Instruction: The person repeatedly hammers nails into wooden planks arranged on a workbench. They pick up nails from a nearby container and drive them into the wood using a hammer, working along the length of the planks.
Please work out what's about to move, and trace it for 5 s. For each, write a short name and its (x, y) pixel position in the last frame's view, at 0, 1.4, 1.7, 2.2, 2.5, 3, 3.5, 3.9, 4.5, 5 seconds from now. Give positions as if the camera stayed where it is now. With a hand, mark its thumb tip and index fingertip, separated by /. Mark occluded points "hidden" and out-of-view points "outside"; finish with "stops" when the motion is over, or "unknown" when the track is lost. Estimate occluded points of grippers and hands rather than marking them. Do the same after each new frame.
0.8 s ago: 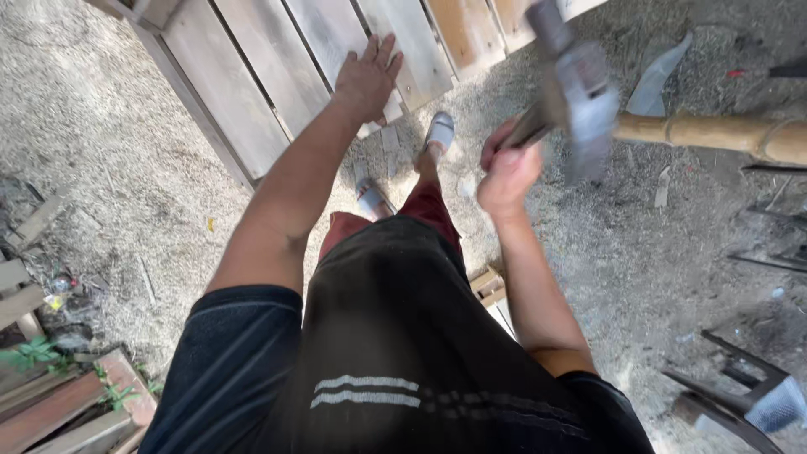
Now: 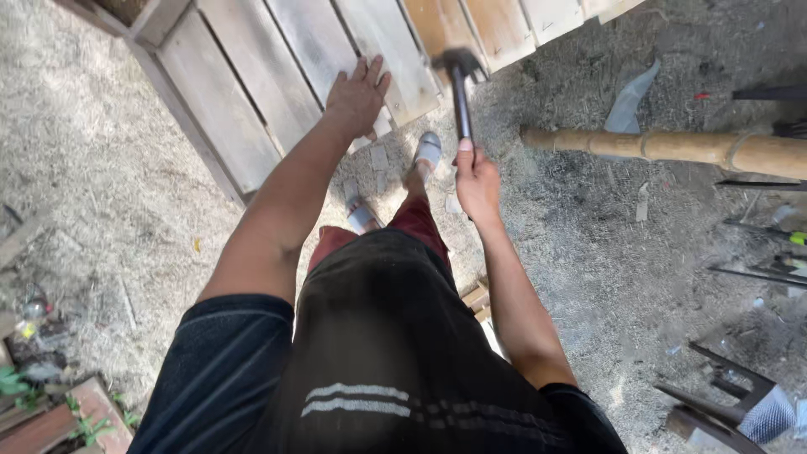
claw hammer with dark handle: (462, 107) (505, 75) (540, 117) (514, 86) (659, 94) (613, 93) (511, 79) (692, 50) (547, 66) (583, 53)
right hand: (464, 140)/(458, 160) (501, 123)/(492, 141) (519, 130)/(513, 128) (512, 117)/(500, 139) (591, 122)/(573, 110) (567, 125)/(551, 111) (506, 109)/(498, 132) (622, 98)/(604, 76) (543, 90)/(527, 112) (568, 73)/(550, 95)

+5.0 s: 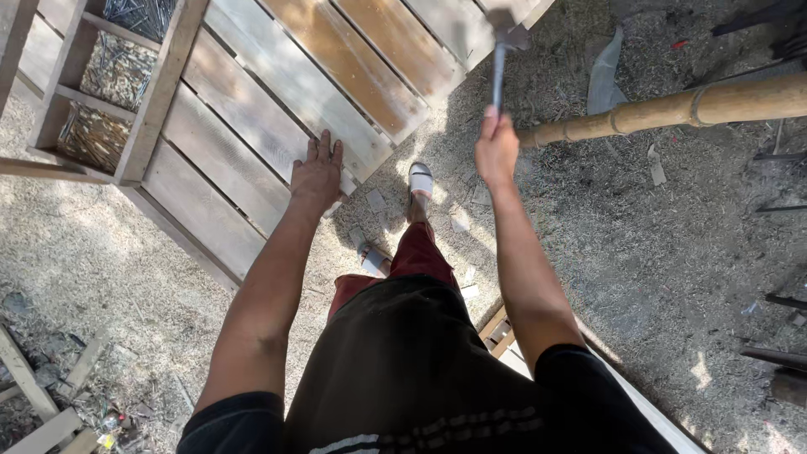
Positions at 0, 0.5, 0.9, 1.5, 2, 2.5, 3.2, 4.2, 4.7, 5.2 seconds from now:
claw hammer with dark handle: (498, 76) (486, 82) (502, 70) (522, 36) (517, 63) (327, 176) (176, 130) outside outside outside
wooden nail caddy with handle: (113, 73) (113, 73) (113, 73) (113, 73) (113, 73) (113, 73) (113, 73) outside outside outside
left hand: (344, 203)/(337, 142) (345, 197)/(338, 133) (345, 195)/(337, 134) (391, 287)/(395, 294) (387, 303)/(386, 308) (315, 327)/(321, 336) (193, 413)/(214, 416) outside outside outside
right hand: (490, 98)/(484, 119) (481, 105)/(488, 122) (495, 97)/(490, 123) (531, 72)/(532, 90) (519, 94)/(519, 117) (327, 181)/(335, 199) (148, 119)/(140, 122) outside outside outside

